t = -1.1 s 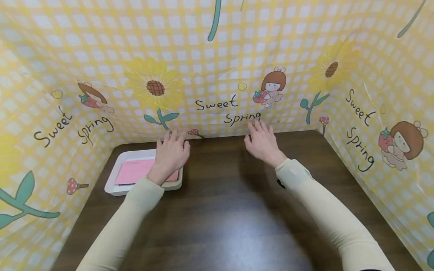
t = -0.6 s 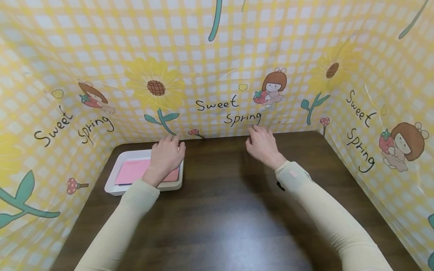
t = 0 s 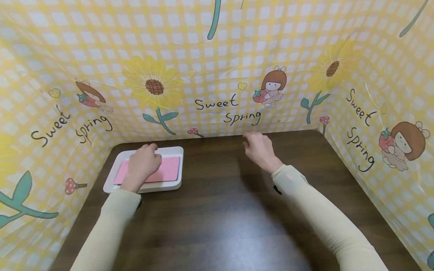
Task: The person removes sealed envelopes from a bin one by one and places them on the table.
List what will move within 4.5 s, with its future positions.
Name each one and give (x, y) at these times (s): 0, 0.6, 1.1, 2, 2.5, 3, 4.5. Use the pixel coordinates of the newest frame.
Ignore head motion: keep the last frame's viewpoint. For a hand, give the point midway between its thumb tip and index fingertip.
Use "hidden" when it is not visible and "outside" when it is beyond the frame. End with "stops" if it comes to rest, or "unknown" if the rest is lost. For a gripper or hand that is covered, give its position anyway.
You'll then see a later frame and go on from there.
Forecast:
left hand: (151, 151) (129, 164) (127, 173) (125, 182) (126, 181) (126, 182) (124, 179)
right hand: (236, 141) (225, 149) (216, 159) (196, 161) (186, 167) (177, 171) (164, 176)

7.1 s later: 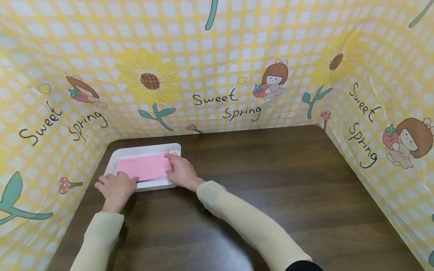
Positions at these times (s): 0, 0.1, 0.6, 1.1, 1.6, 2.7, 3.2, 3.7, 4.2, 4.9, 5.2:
pink envelope: (146, 167) (145, 167) (145, 167) (146, 167) (147, 167) (147, 167) (146, 167) (146, 166) (150, 163) (164, 158) (169, 156)
right hand: (160, 163) (160, 163) (160, 166) (159, 165) (166, 159) (161, 170) (164, 171) (165, 168) (172, 163) (183, 159) (189, 158)

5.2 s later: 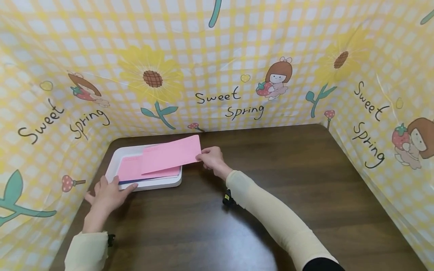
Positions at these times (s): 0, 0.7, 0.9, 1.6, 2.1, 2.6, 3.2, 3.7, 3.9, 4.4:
pink envelope: (172, 154) (183, 150) (187, 149) (198, 143) (206, 139) (212, 136) (215, 139) (216, 142) stops
left hand: (121, 180) (122, 182) (122, 187) stops
right hand: (191, 157) (202, 153) (205, 152) (216, 148) (223, 146) (228, 143) (231, 145) (232, 148) stops

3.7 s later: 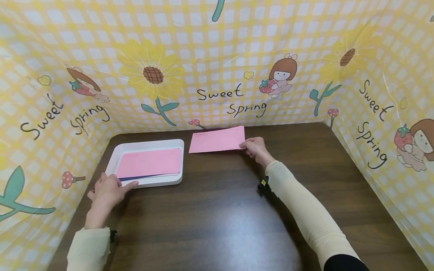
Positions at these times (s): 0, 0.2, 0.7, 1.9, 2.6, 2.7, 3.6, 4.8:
right hand: (233, 147) (233, 147) (234, 148) (233, 145) (235, 146) (235, 146) (233, 144) (224, 153)

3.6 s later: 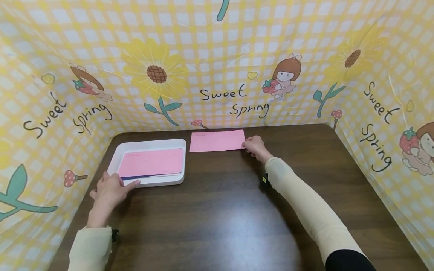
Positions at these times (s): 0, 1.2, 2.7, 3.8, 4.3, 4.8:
left hand: (125, 185) (125, 185) (125, 185) (125, 184) (125, 185) (123, 176)
right hand: (236, 145) (226, 153) (224, 152) (221, 152) (213, 155) (207, 157)

